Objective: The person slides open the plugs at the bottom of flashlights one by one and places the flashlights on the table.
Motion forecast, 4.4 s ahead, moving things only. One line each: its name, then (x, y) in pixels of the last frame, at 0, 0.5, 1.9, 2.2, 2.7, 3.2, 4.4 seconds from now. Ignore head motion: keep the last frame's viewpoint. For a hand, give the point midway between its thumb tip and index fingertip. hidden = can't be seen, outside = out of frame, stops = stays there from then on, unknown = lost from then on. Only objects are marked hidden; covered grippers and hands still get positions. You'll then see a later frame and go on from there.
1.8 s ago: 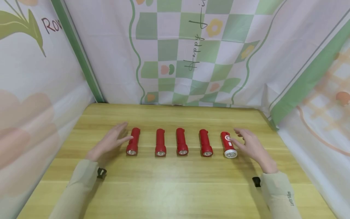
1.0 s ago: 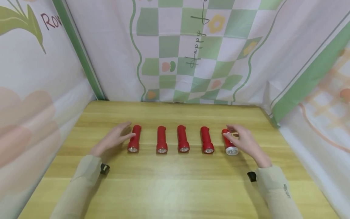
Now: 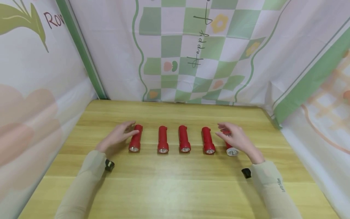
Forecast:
right hand: (224, 129) (217, 129) (199, 129) (197, 129) (195, 128) (191, 128) (182, 129)

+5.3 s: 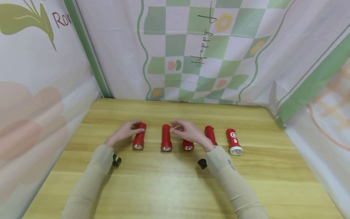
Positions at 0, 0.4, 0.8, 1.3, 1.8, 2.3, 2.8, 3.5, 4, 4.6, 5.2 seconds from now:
right hand: (178, 128) (174, 129) (172, 130) (169, 129) (166, 130) (162, 131) (158, 133) (153, 136) (151, 138) (149, 141) (146, 144)

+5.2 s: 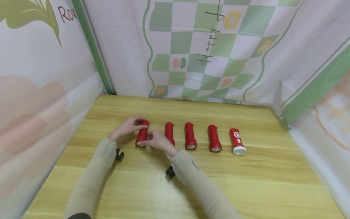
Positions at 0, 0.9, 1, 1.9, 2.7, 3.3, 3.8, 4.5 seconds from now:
red flashlight: (143, 134) (143, 134) (143, 134) (145, 129) (150, 124) (154, 122) (156, 120) (158, 119)
left hand: (154, 124) (154, 124) (154, 124) (155, 120) (160, 114) (160, 110) (161, 109) (163, 108)
right hand: (150, 142) (149, 141) (149, 141) (151, 138) (157, 131) (164, 128) (166, 127) (167, 125)

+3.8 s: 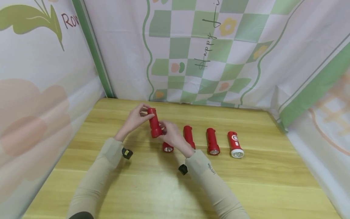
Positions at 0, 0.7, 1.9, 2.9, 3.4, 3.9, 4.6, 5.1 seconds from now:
red flashlight: (155, 123) (157, 122) (164, 124) (169, 124) (171, 123) stops
left hand: (160, 112) (162, 111) (168, 113) (170, 114) (171, 114) (172, 112) stops
right hand: (165, 129) (166, 127) (172, 127) (178, 126) stops

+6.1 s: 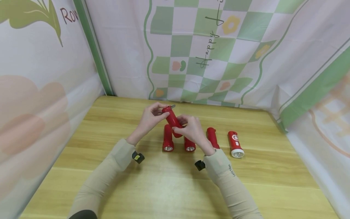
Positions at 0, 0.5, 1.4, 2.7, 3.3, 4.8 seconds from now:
red flashlight: (173, 122) (173, 122) (170, 122) (163, 123) (159, 123) (152, 128)
left hand: (176, 111) (176, 110) (174, 110) (168, 110) (164, 110) (159, 114)
right hand: (181, 124) (181, 125) (179, 125) (171, 126) (166, 127) (158, 133)

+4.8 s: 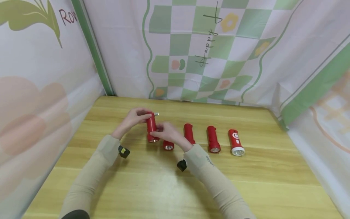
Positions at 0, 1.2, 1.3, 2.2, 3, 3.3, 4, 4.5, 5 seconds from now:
red flashlight: (152, 127) (146, 132) stops
left hand: (158, 114) (154, 118) stops
right hand: (158, 132) (153, 136) (153, 136) (153, 138) (153, 139) (153, 139) (152, 139) (153, 138) (157, 132)

